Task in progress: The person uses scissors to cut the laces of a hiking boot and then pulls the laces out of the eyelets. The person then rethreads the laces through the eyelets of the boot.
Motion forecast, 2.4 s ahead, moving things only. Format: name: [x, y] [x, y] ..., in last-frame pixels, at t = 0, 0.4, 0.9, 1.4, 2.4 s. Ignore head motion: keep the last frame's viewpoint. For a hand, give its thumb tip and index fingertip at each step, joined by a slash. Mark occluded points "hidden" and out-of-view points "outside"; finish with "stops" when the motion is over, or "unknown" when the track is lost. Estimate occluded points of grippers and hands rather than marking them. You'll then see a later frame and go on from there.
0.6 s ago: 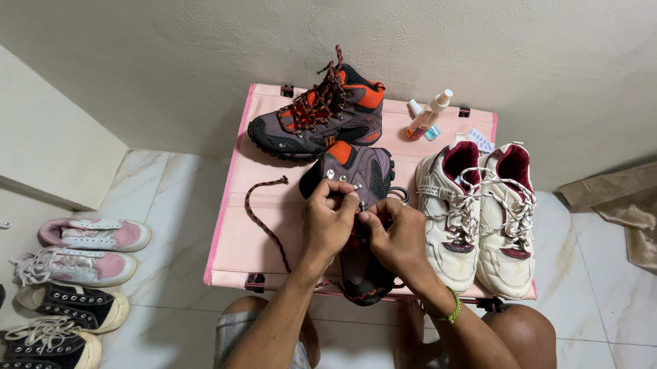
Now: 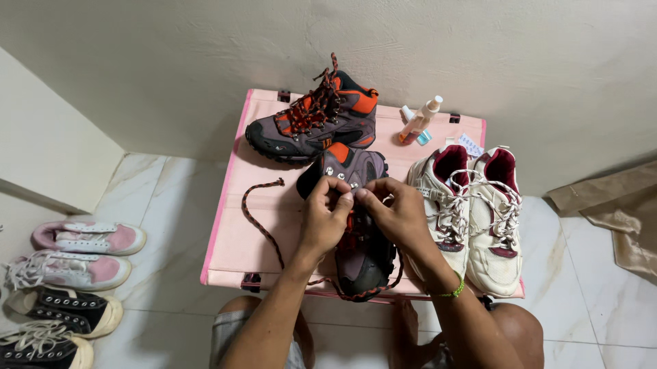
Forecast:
black and orange shoelace: [358, 203] [357, 203] [362, 205] [382, 188] [386, 190]
left hand: [346, 194]/[349, 188] [351, 197]/[357, 192] [354, 196]/[357, 190] [365, 207]/[374, 189] [383, 235]/[375, 234]
right hand: [359, 191]/[365, 188] [362, 194]/[363, 197] [362, 199]/[366, 199] [403, 141]/[401, 153] [387, 160]/[387, 162]

